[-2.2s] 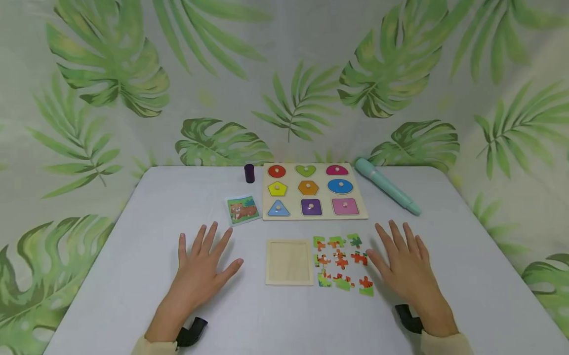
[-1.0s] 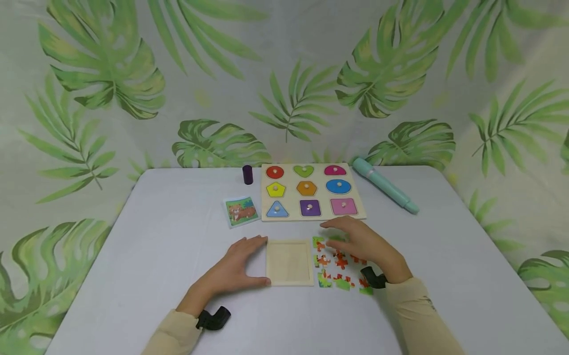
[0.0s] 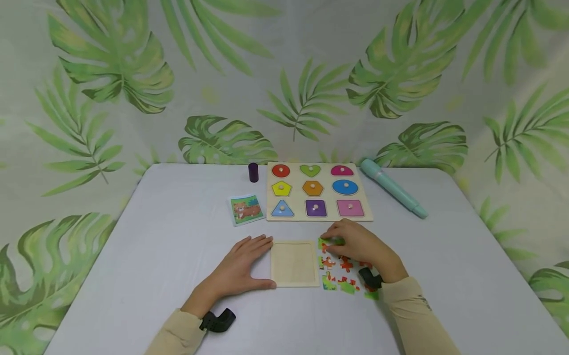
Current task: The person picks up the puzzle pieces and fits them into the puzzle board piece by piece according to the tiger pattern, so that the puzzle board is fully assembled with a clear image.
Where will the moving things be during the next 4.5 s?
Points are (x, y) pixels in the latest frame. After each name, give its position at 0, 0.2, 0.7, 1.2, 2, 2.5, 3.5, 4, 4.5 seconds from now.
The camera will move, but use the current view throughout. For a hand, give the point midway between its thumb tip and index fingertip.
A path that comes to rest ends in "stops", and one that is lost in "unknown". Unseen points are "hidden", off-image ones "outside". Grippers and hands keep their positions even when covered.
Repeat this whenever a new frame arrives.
green and orange corner puzzle piece: (325, 245) (325, 244) (320, 241) (312, 240) (296, 244) (289, 248) (281, 251) stops
right hand: (327, 244) (327, 244) (324, 241) (316, 239) (301, 243) (293, 246) (286, 250) stops

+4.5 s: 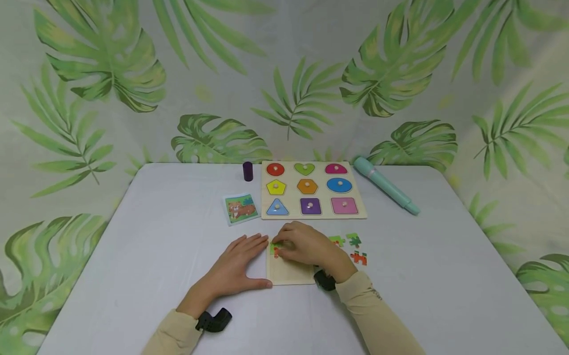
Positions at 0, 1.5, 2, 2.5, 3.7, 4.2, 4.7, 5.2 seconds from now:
right hand: (279, 247) (312, 240) (322, 239) (331, 237) (340, 239) stops

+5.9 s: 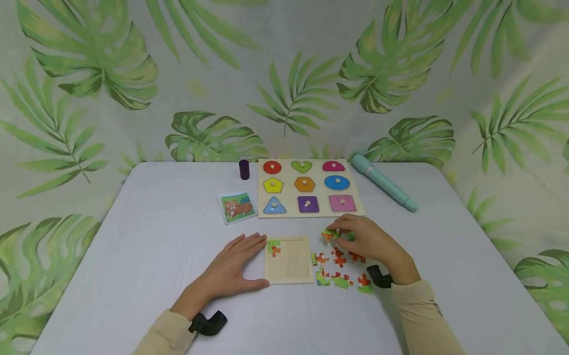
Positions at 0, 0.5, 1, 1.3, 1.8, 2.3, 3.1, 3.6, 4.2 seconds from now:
green and orange edge puzzle piece: (329, 235) (324, 232) (317, 231) (314, 232) (308, 232) (305, 234) (297, 238) (294, 241) (288, 244)
right hand: (334, 236) (329, 234) (322, 233) (319, 234) (312, 234) (308, 237) (301, 240) (297, 243) (292, 246)

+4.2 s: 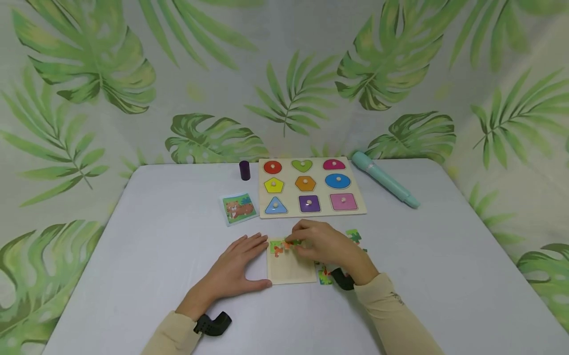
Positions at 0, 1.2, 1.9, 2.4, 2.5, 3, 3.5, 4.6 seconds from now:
right hand: (294, 246) (292, 249) (291, 249) (292, 250) (292, 250) (295, 246) (302, 243) (318, 242)

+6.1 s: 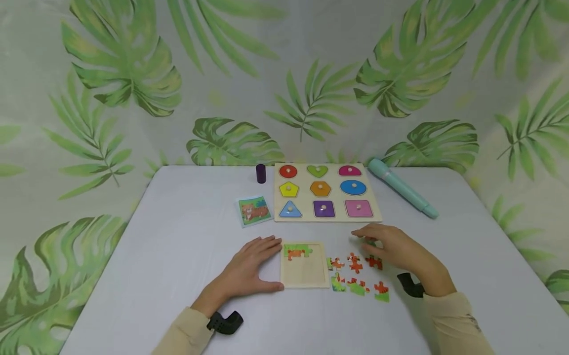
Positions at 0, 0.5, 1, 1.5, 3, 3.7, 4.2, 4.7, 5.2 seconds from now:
dark green corner puzzle piece: (369, 241) (368, 240) (368, 241) (369, 243) (368, 243) (361, 238) (353, 236) (346, 236) (337, 235)
right hand: (359, 241) (365, 241) (370, 242) (372, 242) (372, 243) (365, 237) (357, 237) (350, 236) (341, 235)

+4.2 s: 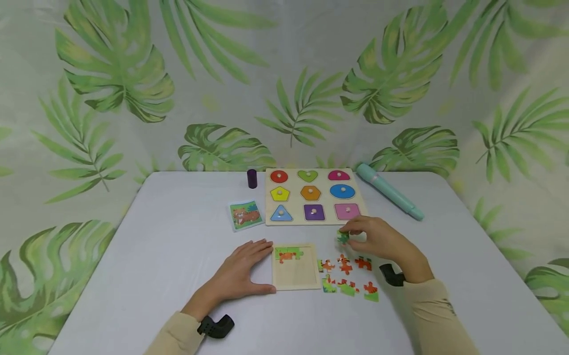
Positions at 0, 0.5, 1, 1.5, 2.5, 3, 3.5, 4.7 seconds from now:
dark green corner puzzle piece: (342, 237) (336, 237) (327, 236) (326, 239) (320, 243) (319, 244) (317, 246) (306, 253)
right hand: (347, 238) (340, 237) (331, 236) (330, 239) (324, 244) (323, 245) (320, 246) (311, 255)

